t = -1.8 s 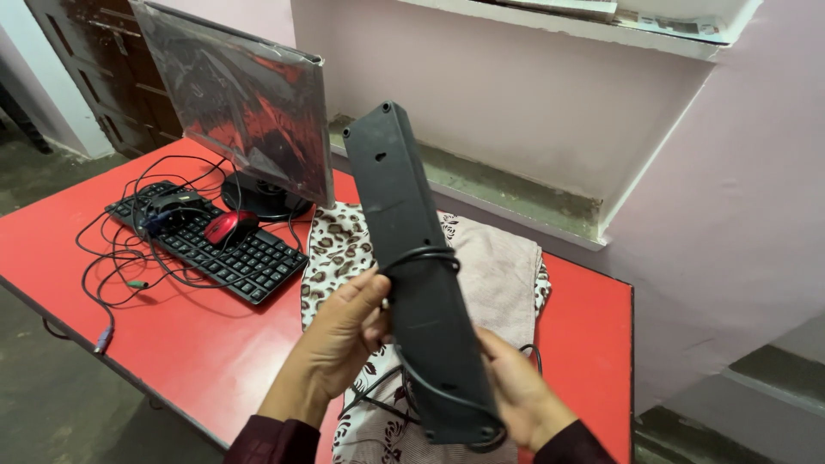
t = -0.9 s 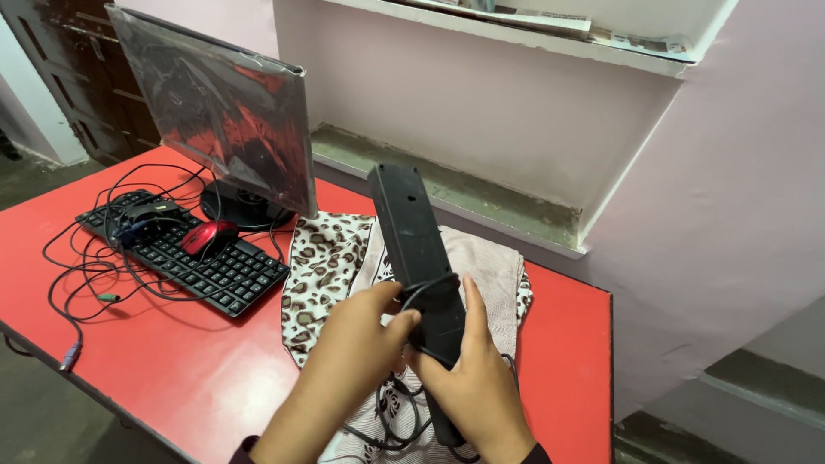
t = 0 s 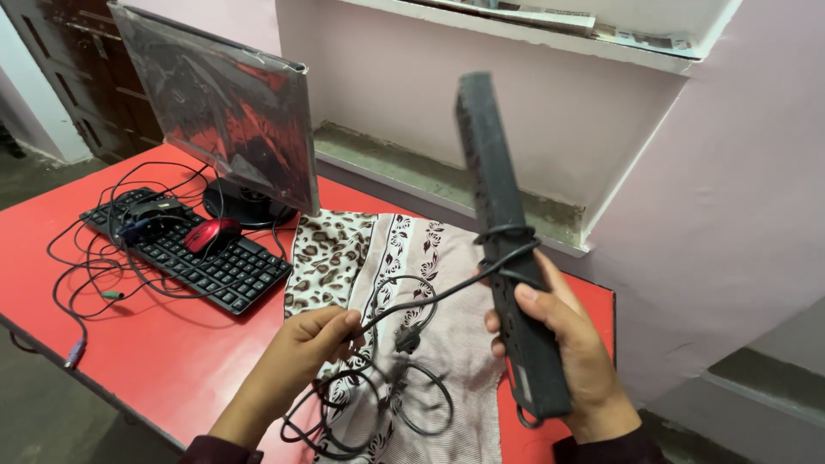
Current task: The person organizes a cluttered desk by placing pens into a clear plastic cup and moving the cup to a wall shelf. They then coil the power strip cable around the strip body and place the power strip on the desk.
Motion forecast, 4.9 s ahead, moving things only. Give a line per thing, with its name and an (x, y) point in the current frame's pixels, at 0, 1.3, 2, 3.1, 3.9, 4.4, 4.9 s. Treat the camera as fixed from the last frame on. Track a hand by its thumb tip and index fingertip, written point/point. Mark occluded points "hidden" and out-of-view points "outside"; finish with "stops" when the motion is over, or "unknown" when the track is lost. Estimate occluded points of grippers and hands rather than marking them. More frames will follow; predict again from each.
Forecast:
black power strip with cord: (511, 251) (563, 246) (485, 253) (427, 289) (378, 262) (434, 258) (456, 263)
left hand: (354, 314)/(360, 343) (232, 289)/(249, 265) (413, 310)/(429, 303) (383, 320)/(418, 293) (396, 290)/(383, 274) (424, 305)/(417, 281) (377, 323)/(384, 312)
right hand: (526, 290)/(503, 250) (604, 271)/(536, 248) (515, 277)/(458, 278) (486, 316)/(401, 327) (489, 301)/(479, 277) (440, 324)/(473, 262) (468, 302)/(474, 274)

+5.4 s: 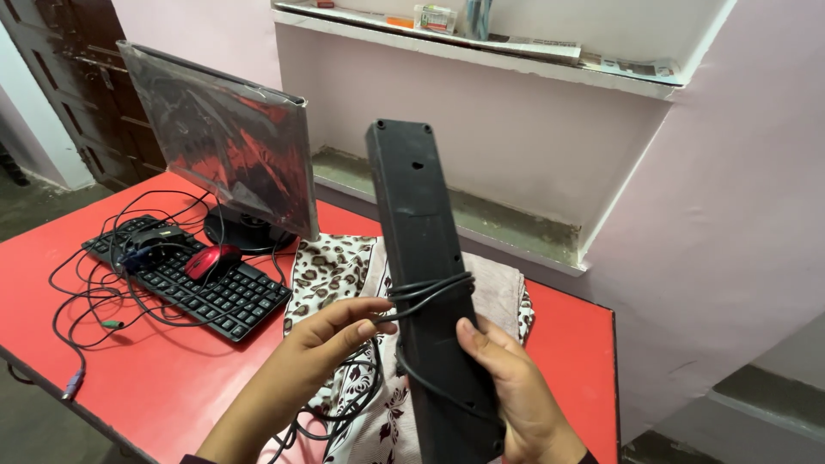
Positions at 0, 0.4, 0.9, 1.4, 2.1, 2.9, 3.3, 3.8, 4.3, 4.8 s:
black power strip with cord: (433, 294) (412, 311) (443, 314) (410, 299) (491, 281) (608, 240) (591, 243) (608, 251) (620, 265) (618, 271)
left hand: (363, 327)/(384, 309) (381, 320)/(403, 328) (387, 315)/(411, 321) (367, 293)/(379, 280) (370, 356)/(369, 346) (279, 276)/(284, 261) (249, 253)/(256, 249) (254, 261)/(254, 253) (170, 253)/(182, 262) (131, 233)/(135, 220)
right hand: (464, 320)/(432, 315) (439, 339)/(381, 361) (444, 363)/(389, 367) (459, 340)/(458, 306) (478, 307)/(496, 279) (598, 252)/(598, 245) (582, 254)/(588, 245) (596, 258)/(603, 251) (609, 272)/(625, 263) (603, 283)/(625, 269)

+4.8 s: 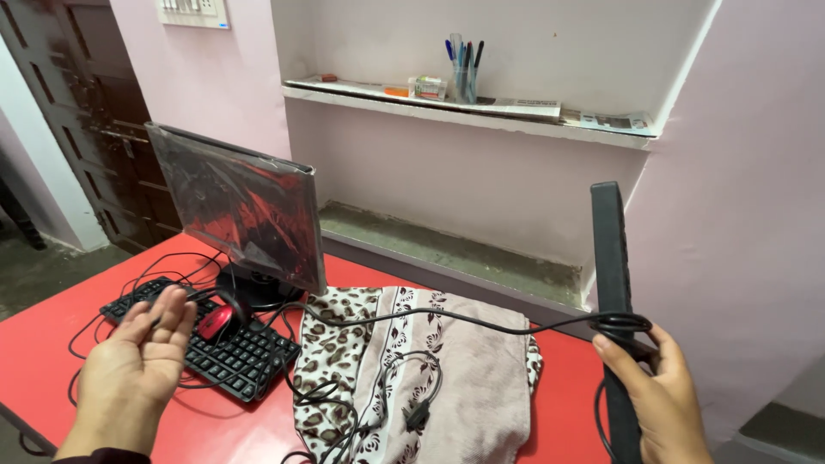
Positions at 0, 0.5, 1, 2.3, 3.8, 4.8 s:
black power strip with cord: (617, 326) (643, 317) (614, 319) (464, 371) (410, 358) (504, 347)
left hand: (139, 320)/(144, 305) (179, 349)/(122, 333) (232, 376)/(254, 342) (410, 382)/(424, 363) (440, 369)/(407, 344) (366, 374)/(372, 365)
right hand: (605, 340)/(625, 322) (630, 328)/(645, 313) (601, 332)/(613, 314) (505, 371)/(419, 382) (421, 439)/(457, 359) (508, 379)/(485, 352)

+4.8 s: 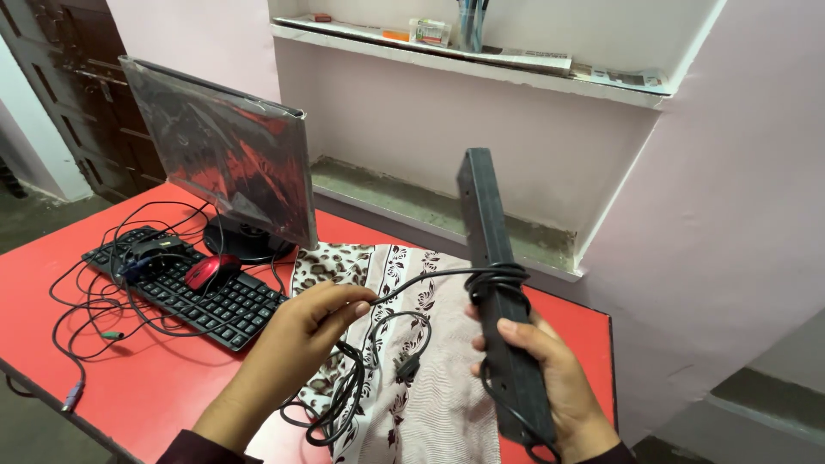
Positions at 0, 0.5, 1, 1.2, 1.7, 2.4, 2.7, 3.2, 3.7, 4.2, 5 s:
black power strip with cord: (504, 294) (470, 304) (458, 322) (459, 322) (436, 343) (369, 283) (362, 274) (373, 278) (401, 275) (446, 265) (507, 268)
left hand: (364, 313)/(370, 305) (391, 320)/(405, 319) (410, 344)/(431, 341) (418, 346)/(450, 319) (385, 372)/(443, 329) (339, 300)/(342, 272) (355, 277)/(336, 256) (382, 281)/(343, 282) (389, 312)/(372, 297) (361, 289)/(368, 273) (336, 312)/(348, 266)
right hand: (506, 324)/(484, 300) (524, 321)/(436, 296) (524, 351)/(407, 356) (507, 358)/(403, 357) (484, 383)/(406, 390) (439, 376)/(405, 390) (425, 345)/(435, 306) (358, 361)/(430, 265) (392, 325)/(443, 234) (421, 302)/(471, 232) (484, 281)/(516, 248)

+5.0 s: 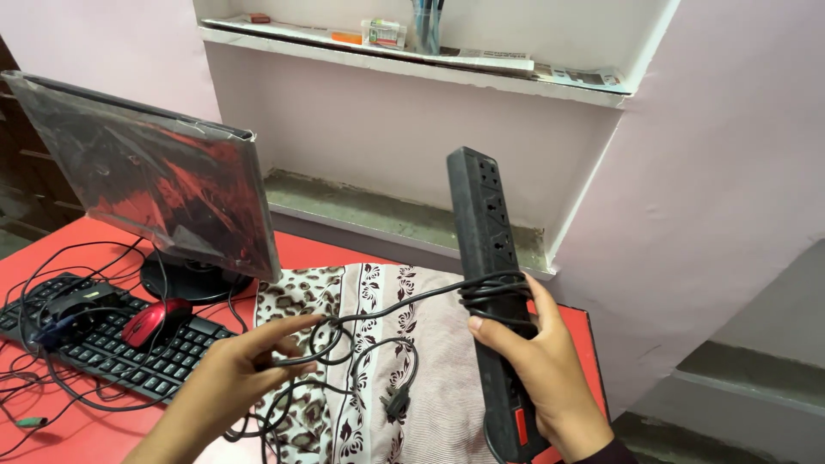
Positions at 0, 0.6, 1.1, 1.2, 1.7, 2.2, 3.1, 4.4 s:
black power strip with cord: (496, 299) (570, 292) (553, 313) (546, 311) (469, 353) (463, 362) (431, 349) (500, 270)
left hand: (306, 368)/(314, 311) (200, 372)/(218, 333) (212, 383)/(213, 324) (225, 401)/(237, 342) (369, 372)/(370, 328) (425, 412)/(408, 344) (421, 386)/(419, 330) (383, 306)/(401, 281)
right hand: (478, 322)/(503, 275) (559, 291)/(562, 281) (539, 321)/(545, 294) (533, 325)/(538, 294) (453, 382)/(465, 324) (449, 392)/(460, 337) (438, 392)/(429, 333) (494, 290)/(482, 262)

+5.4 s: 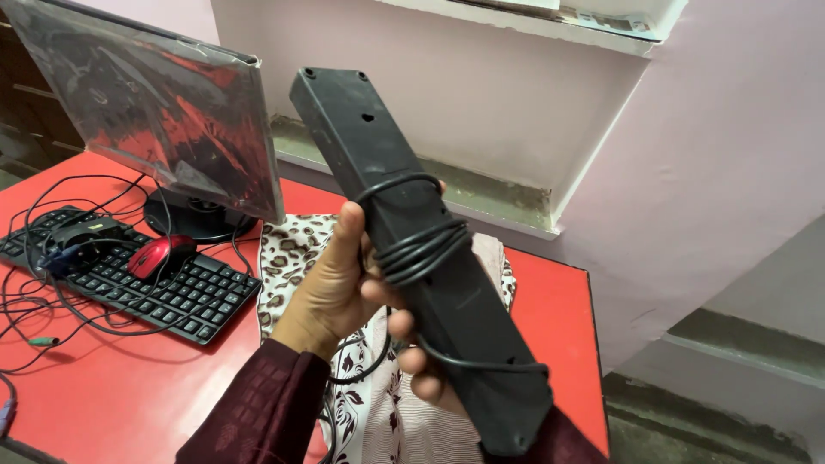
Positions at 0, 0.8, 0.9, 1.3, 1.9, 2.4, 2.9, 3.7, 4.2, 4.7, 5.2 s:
black power strip with cord: (423, 255) (422, 239) (431, 242) (437, 240) (519, 233) (457, 273) (468, 281) (422, 262) (412, 236) (443, 254) (480, 240)
left hand: (344, 203)/(431, 199) (450, 207)/(387, 203) (458, 209)/(392, 207) (456, 219)/(397, 205) (377, 279)/(387, 272) (404, 257)/(416, 270) (413, 255)/(439, 239) (366, 230)/(401, 225) (425, 219)/(375, 199) (458, 231)/(407, 212) (371, 247)/(381, 234)
right hand: (451, 261)/(376, 288) (398, 325)/(481, 254) (403, 317)/(491, 259) (434, 299)/(499, 218) (504, 271)/(514, 235) (506, 320)/(427, 276) (524, 298)/(388, 289) (472, 276)/(413, 288) (429, 301)/(458, 240) (419, 282)/(507, 190) (477, 255)/(498, 193)

